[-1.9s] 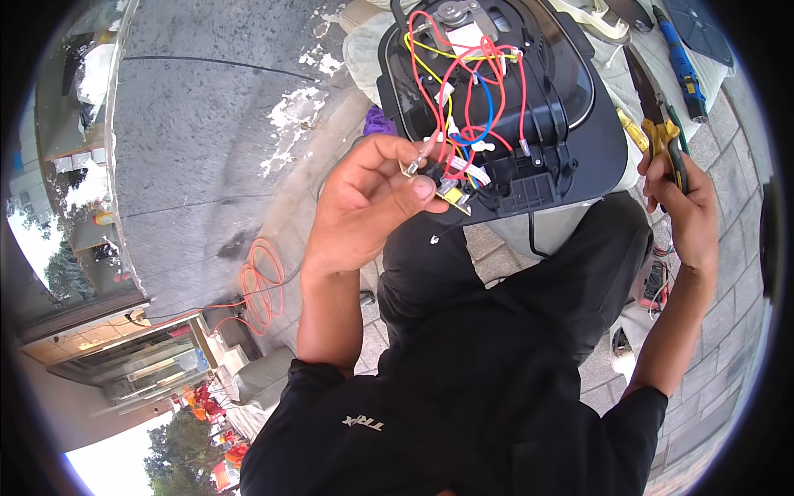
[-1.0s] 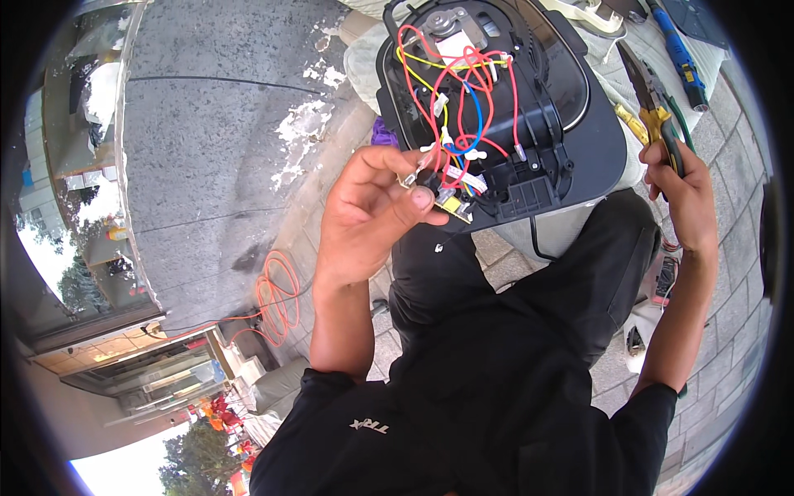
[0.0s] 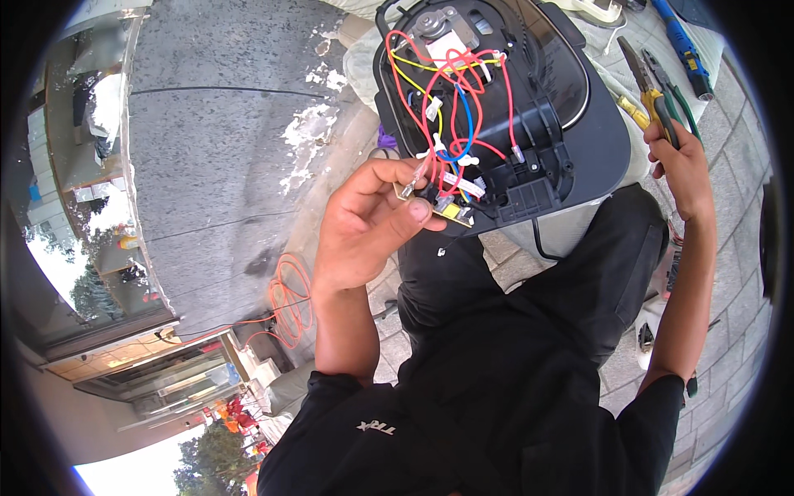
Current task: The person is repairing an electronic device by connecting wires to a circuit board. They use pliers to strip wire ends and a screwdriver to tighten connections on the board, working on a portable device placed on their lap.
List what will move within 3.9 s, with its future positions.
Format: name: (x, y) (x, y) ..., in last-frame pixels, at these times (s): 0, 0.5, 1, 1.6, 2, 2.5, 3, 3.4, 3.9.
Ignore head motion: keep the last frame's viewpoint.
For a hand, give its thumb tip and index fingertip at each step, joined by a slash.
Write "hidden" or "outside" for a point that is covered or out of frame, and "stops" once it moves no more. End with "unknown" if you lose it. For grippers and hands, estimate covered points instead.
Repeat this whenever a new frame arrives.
right hand: (656, 143)/(649, 139) (655, 142)/(648, 138) (655, 132)/(651, 130) (653, 127)/(653, 127) (655, 131)/(656, 115) (657, 133)/(659, 116) (654, 126)/(656, 112) (657, 118)/(663, 111) (644, 94)/(648, 79)

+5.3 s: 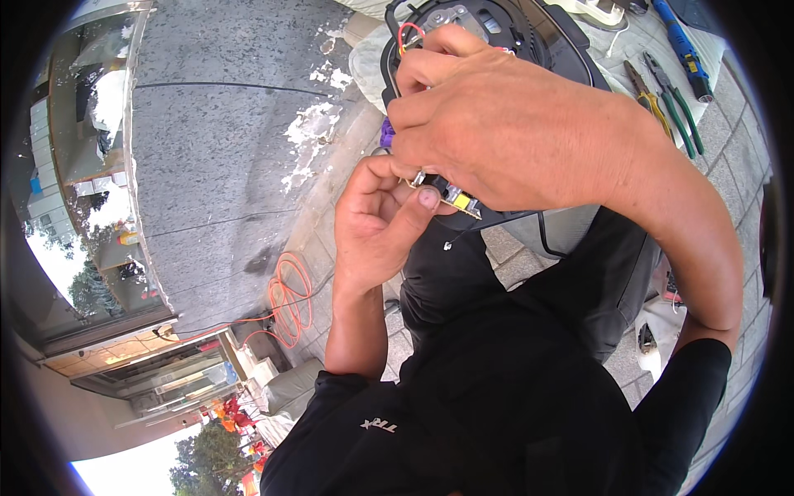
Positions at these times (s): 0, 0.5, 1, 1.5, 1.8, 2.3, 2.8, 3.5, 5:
right hand: (448, 166)/(426, 167) (450, 167)/(436, 165) (439, 192)/(427, 163) (435, 192)/(433, 161) (438, 192)/(429, 160) (440, 193)/(429, 160) (440, 169)/(418, 159) (433, 194)/(436, 162) (435, 197)/(434, 164)

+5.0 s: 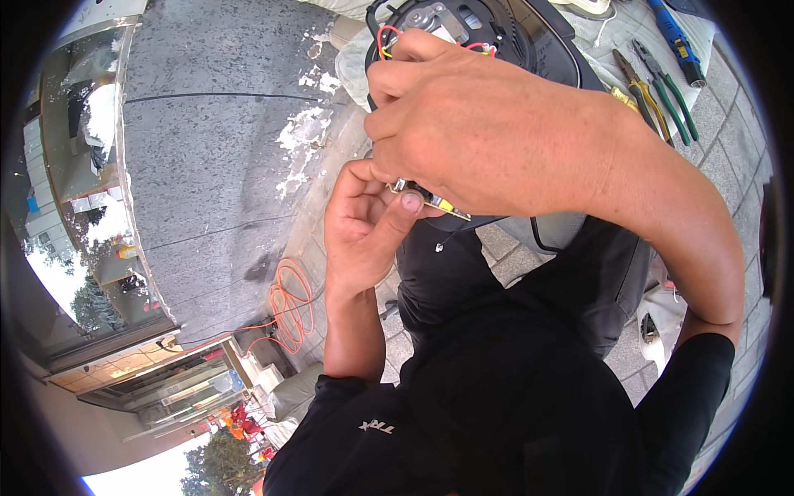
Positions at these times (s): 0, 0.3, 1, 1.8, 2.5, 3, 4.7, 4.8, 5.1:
small green circuit board: (433, 201) hidden hidden (427, 199) (421, 193) (390, 172) (443, 191) (441, 193) (437, 202)
wooden-handled screwdriver: hidden hidden hidden hidden hidden hidden (671, 286) (612, 258) (486, 253)
right hand: (422, 200)/(419, 166) (422, 201)/(420, 167) (419, 198)/(417, 164) (439, 181)/(432, 157) (681, 154)/(680, 143) (736, 344)/(733, 344) (675, 314)/(680, 279) (641, 299)/(642, 264) (497, 283)/(505, 248)

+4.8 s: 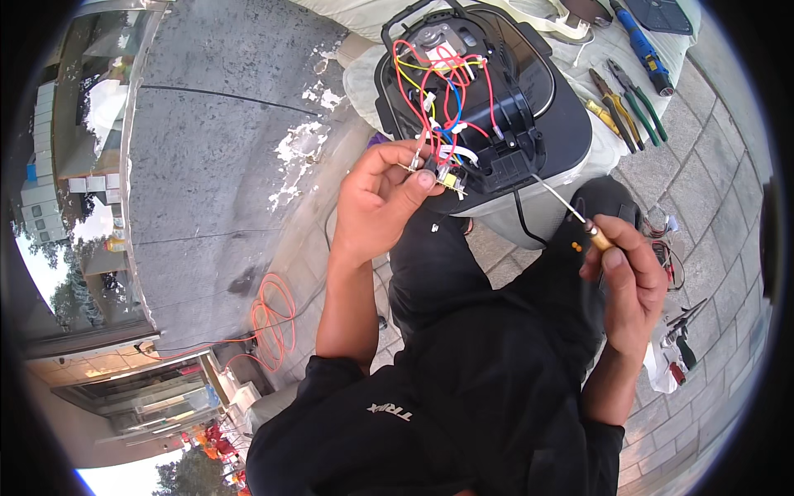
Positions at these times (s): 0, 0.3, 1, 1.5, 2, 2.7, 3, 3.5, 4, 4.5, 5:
wooden-handled screwdriver: (589, 227) (479, 216) (470, 224) (461, 225) (447, 231) (442, 239) (472, 143) (383, 132) (373, 129) (377, 124) (443, 92)
red wire with metal terminal: (409, 103) (409, 103) (409, 103) (409, 103) (409, 103) (409, 103) (409, 103) (392, 72) (389, 63) (393, 70) (397, 105)
left hand: (425, 178)/(418, 159) (425, 187)/(417, 166) (416, 190)/(413, 168) (409, 188)/(403, 169) (406, 192)/(398, 176) (407, 197)/(401, 182) (417, 191)/(408, 175) (418, 189)/(406, 176) (415, 185)/(402, 172) (414, 181)/(399, 171) (407, 147)/(409, 162)
right hand: (621, 260)/(617, 230) (491, 244)/(496, 209) (484, 253)/(488, 215) (470, 254)/(479, 217) (465, 267)/(468, 226) (460, 276)/(461, 234) (485, 206)/(453, 172) (431, 158)/(427, 148) (434, 155)/(417, 151) (433, 156)/(421, 150) (498, 147)/(474, 119)

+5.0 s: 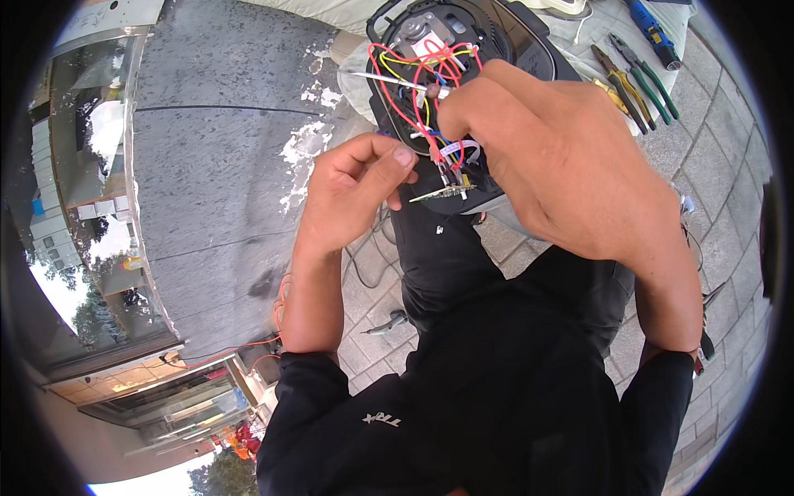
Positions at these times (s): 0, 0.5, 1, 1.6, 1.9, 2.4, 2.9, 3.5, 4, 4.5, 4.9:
small green circuit board: (442, 191) (442, 191) (432, 197) (425, 201) (427, 202) (430, 202) (432, 203) (431, 203) (426, 197) (426, 199) (415, 208)
wooden-handled screwdriver: (434, 91) (551, 188) (502, 239) (484, 236) (477, 241) (475, 240) (473, 242) (462, 250) (459, 236) (463, 175) (439, 153)
red wire with metal terminal: (391, 104) (391, 105) (380, 109) (368, 112) (371, 111) (372, 113) (371, 111) (370, 113) (363, 107) (376, 113) (376, 115)
left hand: (405, 149)/(409, 163) (444, 147)/(436, 174) (409, 162)/(408, 185) (382, 165)/(388, 187) (381, 170)/(392, 194) (386, 169)/(396, 191) (386, 169)/(397, 188) (384, 169)/(399, 190) (377, 164)/(392, 180) (385, 161)/(402, 184) (386, 163)/(404, 185)
right hand: (501, 147)/(470, 120) (558, 217)/(562, 184) (512, 266)/(520, 228) (506, 265)/(504, 226) (503, 272)/(498, 233) (501, 267)/(496, 239) (497, 266)/(492, 241) (481, 273)/(474, 253) (479, 271)/(479, 249) (474, 233)/(464, 200) (424, 224)/(440, 185)

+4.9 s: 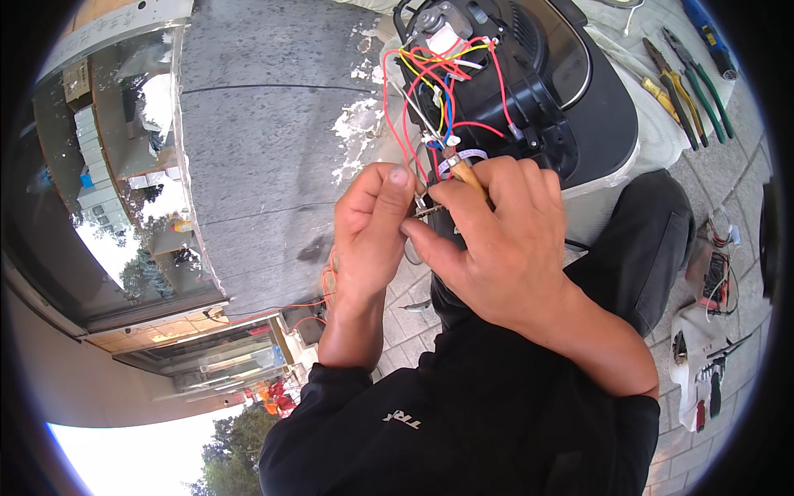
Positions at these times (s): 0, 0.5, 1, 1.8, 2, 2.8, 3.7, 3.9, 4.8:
small green circuit board: (431, 208) (444, 218) (460, 210) hidden hidden hidden (467, 200) stops
wooden-handled screwdriver: (452, 157) (464, 159) (502, 168) (435, 143) (426, 137) (415, 139) (703, 235) (711, 267) hidden
red wire with metal terminal: (387, 118) (396, 117) (378, 122) (387, 123) (387, 123) (382, 119) (397, 76) (398, 84) (378, 68)
left hand: (397, 166)/(418, 187) (384, 159)/(410, 185) (366, 170)/(399, 187) (381, 149)/(416, 165) (377, 142)/(408, 170) (374, 146)/(399, 175) (370, 127)/(393, 128) (372, 124)/(395, 119) (351, 125)/(372, 119)
right hand: (434, 227)/(447, 192) (445, 230)/(457, 202) (461, 240)/(469, 206) (427, 194)/(405, 182) (420, 188)/(396, 177) (415, 193)/(391, 180) (677, 263)/(698, 239) (701, 273)/(723, 247) (718, 392)/(720, 389)

